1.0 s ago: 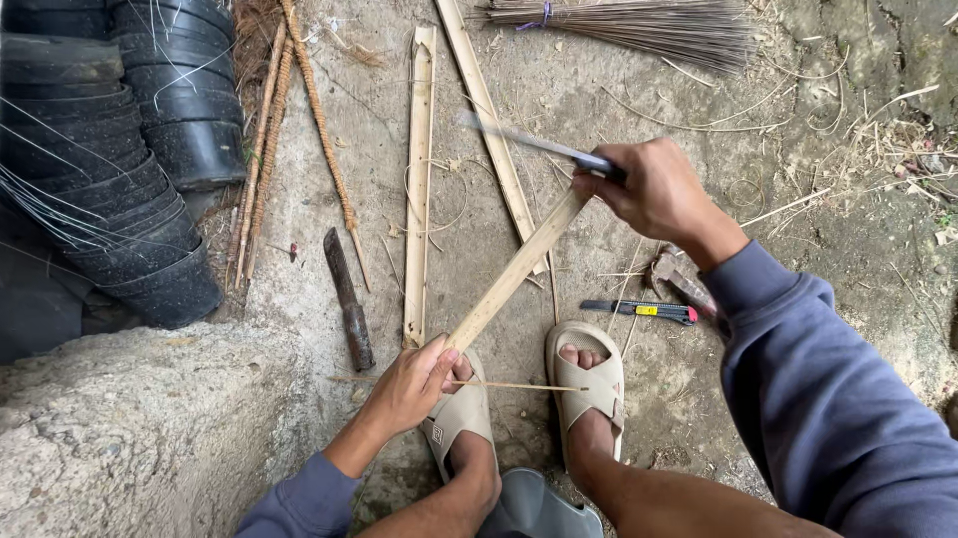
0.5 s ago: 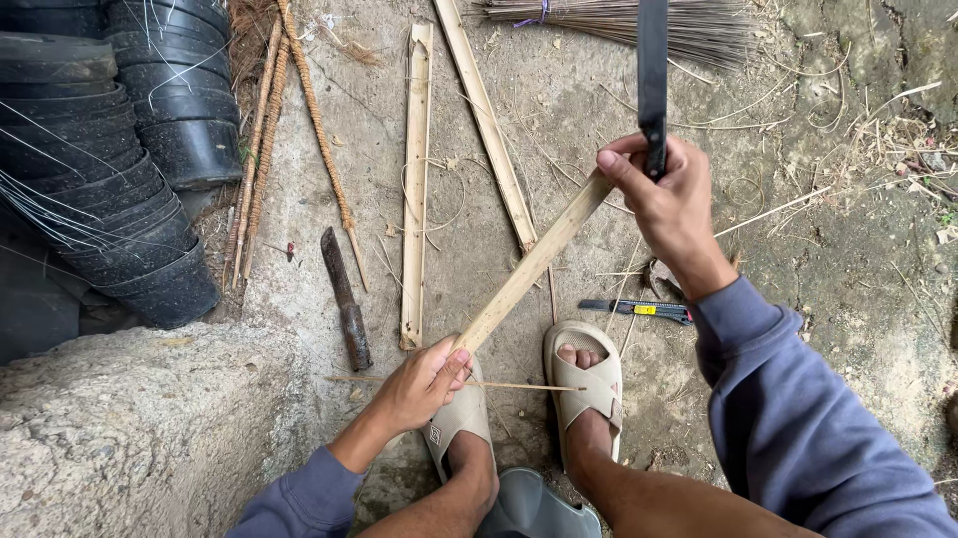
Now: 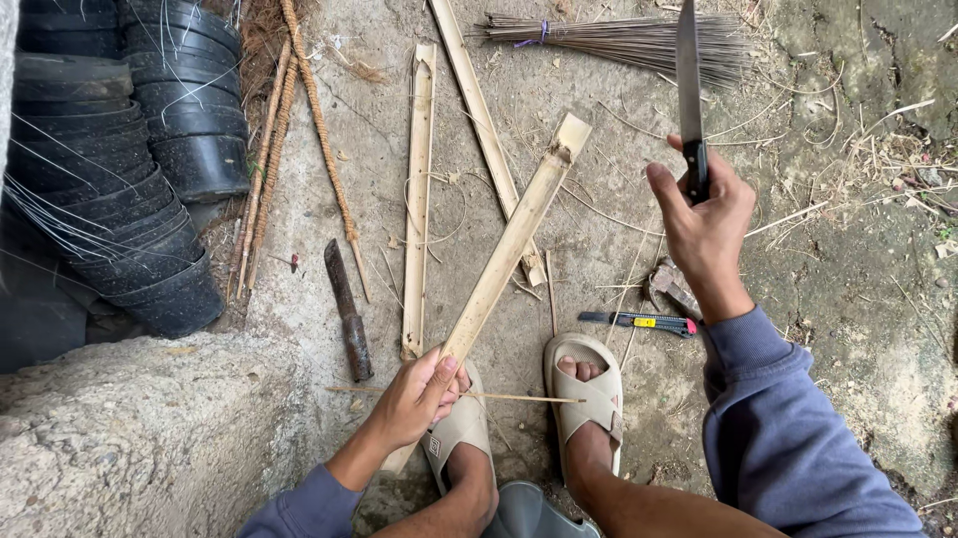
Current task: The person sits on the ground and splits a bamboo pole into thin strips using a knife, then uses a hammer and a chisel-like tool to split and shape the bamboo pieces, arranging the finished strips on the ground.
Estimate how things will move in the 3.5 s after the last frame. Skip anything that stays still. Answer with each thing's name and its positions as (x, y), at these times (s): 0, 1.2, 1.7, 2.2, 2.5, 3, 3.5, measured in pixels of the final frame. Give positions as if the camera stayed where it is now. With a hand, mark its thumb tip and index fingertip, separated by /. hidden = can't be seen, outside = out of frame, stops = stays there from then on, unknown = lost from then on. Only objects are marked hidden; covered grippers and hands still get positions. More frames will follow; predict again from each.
pale split bamboo slat: (486, 293) (462, 328) (427, 339) (398, 310) (377, 244) (244, 143) (268, 158)
black-handled knife: (692, 108) (529, 207) (516, 229) (518, 222) (510, 219) (431, 204) (462, 193)
left hand: (451, 359)/(462, 385) (443, 363)/(459, 387) (413, 363)/(420, 325) (198, 395)/(292, 312) (302, 265)/(309, 228) (133, 89)/(188, 88) (321, 244)/(324, 242)
right hand: (658, 166)/(672, 148) (554, 236)/(556, 218) (534, 246)/(539, 240) (525, 236)/(529, 236) (503, 232)/(502, 253) (406, 218)/(408, 254) (454, 225)/(459, 251)

